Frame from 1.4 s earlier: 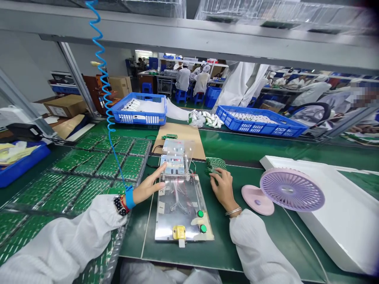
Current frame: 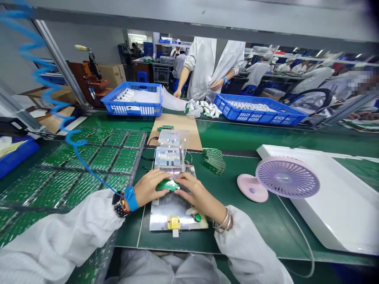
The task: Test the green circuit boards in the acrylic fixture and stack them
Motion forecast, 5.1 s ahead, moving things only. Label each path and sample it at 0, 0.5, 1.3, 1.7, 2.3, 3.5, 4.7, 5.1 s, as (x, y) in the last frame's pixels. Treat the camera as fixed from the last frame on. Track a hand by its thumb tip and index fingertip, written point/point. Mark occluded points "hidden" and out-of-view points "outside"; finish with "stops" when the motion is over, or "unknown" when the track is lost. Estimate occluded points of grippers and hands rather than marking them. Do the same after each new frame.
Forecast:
green circuit board: (170, 185) (203, 182) (205, 189) (178, 202) (173, 199) stops
green circuit board: (166, 186) (171, 184) stops
left hand: (168, 188)/(173, 177) (176, 186)/(181, 173) (179, 186)/(184, 171) (178, 188)/(185, 172) (164, 197)/(166, 188) (158, 185)/(159, 179) (162, 185)/(163, 177) (162, 184)/(161, 174)
right hand: (177, 191)/(170, 181) (214, 188)/(208, 181) (216, 196)/(212, 188) (188, 207)/(184, 199) (181, 205)/(179, 198) (183, 185)/(178, 174) (184, 187)/(180, 177) (187, 185)/(183, 174)

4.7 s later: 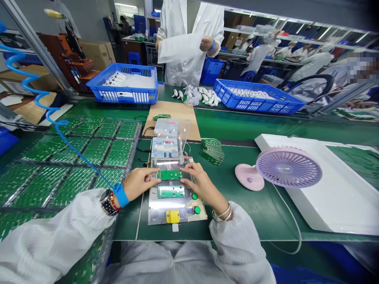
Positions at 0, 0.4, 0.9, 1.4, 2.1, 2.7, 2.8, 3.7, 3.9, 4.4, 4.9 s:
clear acrylic fixture lid: (172, 137) (172, 137) (173, 136) (172, 164) (171, 188) stops
left hand: (160, 179)/(160, 170) (159, 178)/(159, 166) (164, 197)/(163, 188) (144, 163)/(141, 167) (158, 171)/(149, 176) (158, 152)/(158, 151) (163, 149)/(164, 141) (170, 155)/(175, 129) (171, 155)/(175, 130) (173, 151)/(173, 124) (164, 154)/(169, 128)
right hand: (183, 179)/(178, 169) (186, 177)/(181, 166) (190, 129)/(189, 116) (192, 166)/(186, 160) (186, 210)/(182, 206) (161, 212)/(174, 219) (161, 209)/(174, 218) (164, 205)/(172, 216) stops

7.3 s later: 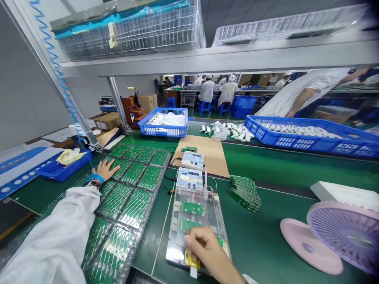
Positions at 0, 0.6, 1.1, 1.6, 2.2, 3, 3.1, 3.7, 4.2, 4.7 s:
clear acrylic fixture lid: (192, 220) (192, 219) (191, 220) (193, 220) (192, 219) (193, 220) (192, 219) (192, 220) (192, 220) (196, 206)
left hand: (119, 165)/(113, 159) (133, 171)/(128, 166) (147, 193)/(141, 181) (140, 177)/(136, 168) (138, 148)/(136, 144) (146, 162)/(146, 156) (149, 167)/(150, 160) (157, 170)/(157, 162) (171, 229)/(186, 194) (184, 204)/(188, 191)

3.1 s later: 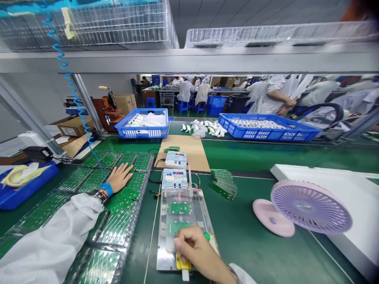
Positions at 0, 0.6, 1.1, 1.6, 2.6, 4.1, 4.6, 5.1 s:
clear acrylic fixture lid: (181, 221) (181, 222) (181, 222) (183, 207) (179, 173) stops
green circuit board: (181, 227) (181, 227) (181, 227) (181, 227) (180, 228) (219, 192) (218, 191) hidden
green circuit board: (180, 208) (180, 208) (180, 208) (180, 208) (179, 226) (219, 190) (218, 189) hidden
left hand: (131, 174)/(132, 166) (141, 176)/(140, 167) (161, 237)/(173, 197) (172, 208)/(175, 193) (170, 177)/(173, 183) (127, 215)/(132, 198) (124, 211)/(127, 199) (128, 203)/(131, 199)

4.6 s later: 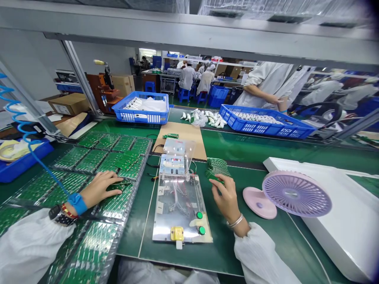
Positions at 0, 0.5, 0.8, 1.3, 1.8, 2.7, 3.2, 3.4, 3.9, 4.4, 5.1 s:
green circuit board: (120, 182) (125, 179) (171, 196) (178, 190) stops
green circuit board: (120, 181) (124, 177) (165, 196) (151, 178) (152, 177) (154, 181) (155, 182) (156, 183) (156, 184) (165, 200) (177, 207)
left hand: (122, 190)/(125, 180) (127, 183)/(129, 179) (166, 199)/(168, 197) (157, 180)/(154, 181) (159, 180)/(153, 183) (160, 183)/(155, 187) (162, 185)/(158, 189) (163, 187)/(159, 190) (164, 188)/(160, 191) (170, 203)/(175, 199) (163, 183)/(165, 187)
right hand: (215, 185)/(209, 181) (198, 190)/(191, 185) (172, 201)/(165, 194) (184, 193)/(181, 187) (181, 196)/(179, 190) (181, 197)/(180, 192) (188, 198)/(184, 187) (188, 196)/(184, 189) (187, 196)/(184, 189) (177, 210)/(173, 191) (186, 215)/(185, 203)

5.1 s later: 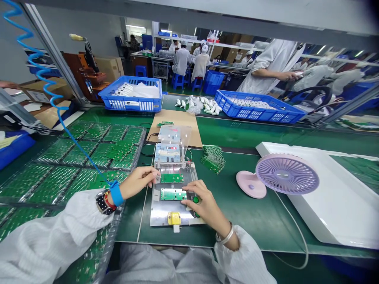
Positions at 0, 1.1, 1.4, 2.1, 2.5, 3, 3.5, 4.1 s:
clear acrylic fixture lid: (175, 143) (175, 143) (175, 143) (175, 179) (173, 191) stops
left hand: (157, 171)/(160, 175) (163, 200)/(162, 191) (163, 193)/(162, 187) (152, 167)/(153, 169) (154, 171)/(156, 171) (155, 172)/(157, 173) (155, 173)/(157, 174) (158, 177)/(159, 179)
right hand: (183, 200)/(181, 190) (187, 201)/(183, 189) (196, 181)/(193, 171) (192, 198)/(183, 189) (191, 212)/(181, 205) (169, 211)/(181, 206) (166, 208)/(179, 204) (172, 160)/(173, 137)

